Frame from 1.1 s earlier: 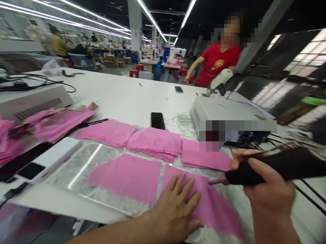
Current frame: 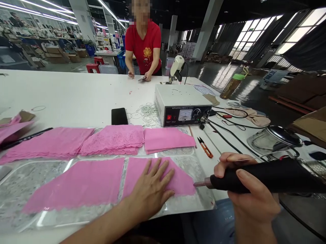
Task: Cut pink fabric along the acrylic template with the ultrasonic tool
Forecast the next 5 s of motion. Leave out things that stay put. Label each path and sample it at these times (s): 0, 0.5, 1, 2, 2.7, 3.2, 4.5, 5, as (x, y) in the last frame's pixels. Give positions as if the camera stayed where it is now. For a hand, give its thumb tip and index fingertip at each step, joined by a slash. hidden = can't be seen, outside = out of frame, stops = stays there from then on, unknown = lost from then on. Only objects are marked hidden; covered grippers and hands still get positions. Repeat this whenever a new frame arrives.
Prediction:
black handheld ultrasonic tool: (260, 178) (268, 187) (268, 188) (256, 176) (236, 173) (224, 155) (209, 146) (207, 147)
left hand: (173, 191)/(174, 170) (189, 215)/(192, 189) (189, 212)/(192, 187) (188, 212)/(192, 186) (183, 196)/(181, 175) (178, 188)/(175, 170) (179, 188)/(174, 169) (180, 192)/(174, 171)
right hand: (240, 170)/(232, 161) (252, 176)/(240, 167) (252, 179)/(239, 168) (244, 169)/(234, 159) (244, 166)/(237, 160) (219, 148)/(215, 142) (195, 143)/(191, 136) unknown

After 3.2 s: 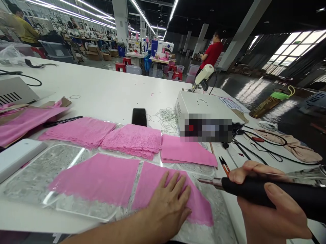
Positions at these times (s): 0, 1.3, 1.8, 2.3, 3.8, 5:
black handheld ultrasonic tool: (273, 195) (250, 177) (246, 177) (241, 176) (268, 189) (293, 212)
right hand: (266, 184)/(259, 173) (229, 168)/(224, 158) unknown

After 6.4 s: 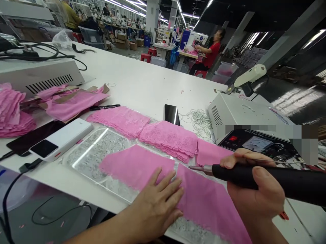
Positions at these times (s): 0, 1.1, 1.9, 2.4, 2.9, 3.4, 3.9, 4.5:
black handheld ultrasonic tool: (265, 180) (248, 174) (244, 180) (242, 194) (278, 193) (319, 197) (308, 195) (287, 187)
left hand: (182, 211)/(186, 189) (183, 221)/(183, 197) (171, 232)/(179, 211) (172, 235)/(179, 215) (154, 212)/(164, 204) (172, 190)/(183, 185) (185, 191)/(187, 175) (184, 190)/(185, 175)
right hand: (253, 168)/(248, 160) (234, 164)/(229, 159) (231, 171)/(225, 167) (231, 185)/(221, 180) (283, 182)/(274, 174) (294, 184)/(284, 176) (276, 180)/(268, 172) (260, 173)/(254, 165)

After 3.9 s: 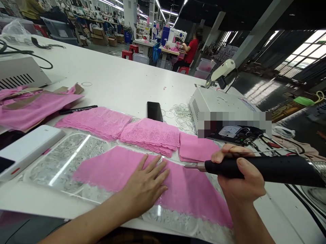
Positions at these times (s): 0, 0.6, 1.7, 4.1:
black handheld ultrasonic tool: (260, 169) (246, 165) (262, 164) hidden
tapered pink fabric panel with lace layer: (195, 192) (195, 192) (195, 192) (129, 180)
left hand: (168, 185)/(170, 170) (167, 184)/(168, 170) (165, 181)/(167, 169) (107, 156)/(106, 160)
right hand: (238, 161)/(233, 155) (226, 157)/(222, 151) (240, 156)/(234, 153) (162, 224)/(164, 207)

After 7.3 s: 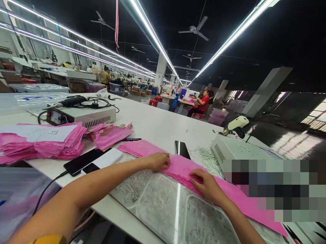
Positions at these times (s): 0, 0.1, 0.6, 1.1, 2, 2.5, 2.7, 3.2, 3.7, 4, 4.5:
sheer pink lace piece: (183, 167) (183, 167) (185, 164) (159, 197) (164, 201) stops
sheer pink lace piece: hidden hidden hidden (181, 169) (181, 169) (178, 165) (178, 165) (175, 165) (200, 165) (256, 185) outside
left hand: (171, 170)/(172, 166) (171, 166)/(172, 162) (172, 157)/(172, 155) (136, 182)/(136, 187) (169, 169)/(169, 165) unknown
right hand: (191, 178)/(189, 177) (192, 178)/(189, 178) (199, 175)/(195, 171) (183, 219)/(177, 222) (183, 175)/(181, 176) (171, 168)/(169, 169) (172, 167)/(169, 170) (176, 159)/(178, 166) (204, 153)/(203, 156) (277, 180)/(273, 182) outside

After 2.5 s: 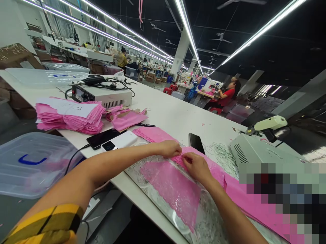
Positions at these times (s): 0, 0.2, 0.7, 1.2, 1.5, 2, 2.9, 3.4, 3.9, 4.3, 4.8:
sheer pink lace piece: (174, 188) (174, 188) (174, 188) (174, 188) (174, 188) (174, 188) (191, 196) (218, 207) stops
sheer pink lace piece: (195, 157) (194, 157) (192, 157) (224, 162) (308, 200) outside outside outside stops
plain pink fabric piece: (257, 206) (257, 206) (257, 206) (257, 206) (257, 206) (257, 206) (257, 206) (257, 206) (262, 205) (260, 200) outside
right hand: (184, 158)/(180, 159) (184, 157)/(181, 159) (191, 150)/(192, 157) (227, 150)/(224, 152) outside/(318, 198) outside outside (278, 226)/(269, 221) (277, 228)/(266, 222) (258, 208)/(256, 200) outside

